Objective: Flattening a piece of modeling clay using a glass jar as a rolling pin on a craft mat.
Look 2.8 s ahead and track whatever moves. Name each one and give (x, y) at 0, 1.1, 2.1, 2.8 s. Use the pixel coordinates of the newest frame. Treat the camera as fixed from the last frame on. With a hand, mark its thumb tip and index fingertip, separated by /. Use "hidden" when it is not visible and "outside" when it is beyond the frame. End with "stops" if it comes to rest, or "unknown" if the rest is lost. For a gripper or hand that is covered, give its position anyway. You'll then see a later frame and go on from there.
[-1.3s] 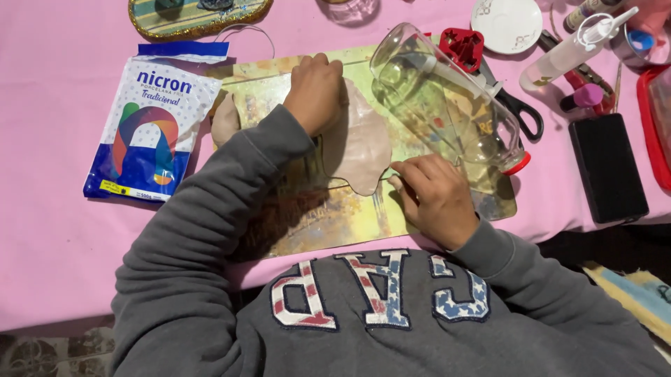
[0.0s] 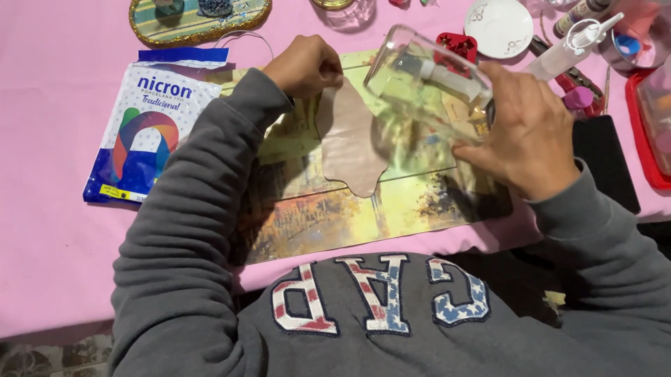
clear glass jar with red lid: (442, 91) (481, 108) (369, 123) (363, 135)
left hand: (342, 83)/(338, 80) (343, 88)/(337, 77) (342, 82)/(309, 46) (352, 139)/(313, 89)
right hand: (456, 139)/(487, 71) (493, 167)/(544, 90) (352, 102)/(364, 37) (359, 152)/(366, 74)

